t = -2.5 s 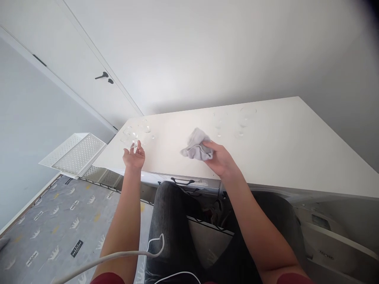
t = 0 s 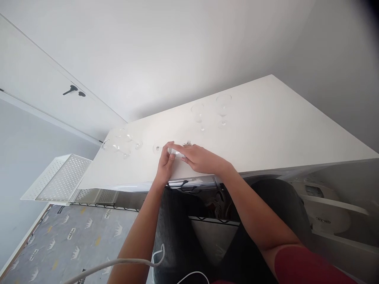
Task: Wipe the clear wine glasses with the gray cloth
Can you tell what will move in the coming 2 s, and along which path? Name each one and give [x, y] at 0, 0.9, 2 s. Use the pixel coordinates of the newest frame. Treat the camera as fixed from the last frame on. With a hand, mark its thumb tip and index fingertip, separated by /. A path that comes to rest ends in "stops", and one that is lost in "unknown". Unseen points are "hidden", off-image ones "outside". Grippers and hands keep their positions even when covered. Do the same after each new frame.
gray cloth: [179, 151] [184, 160] [180, 143]
left hand: [173, 154]/[173, 143] [167, 151]/[168, 142] [175, 151]/[180, 152]
right hand: [183, 159]/[169, 147] [177, 157]/[176, 149] [181, 134]/[181, 140]

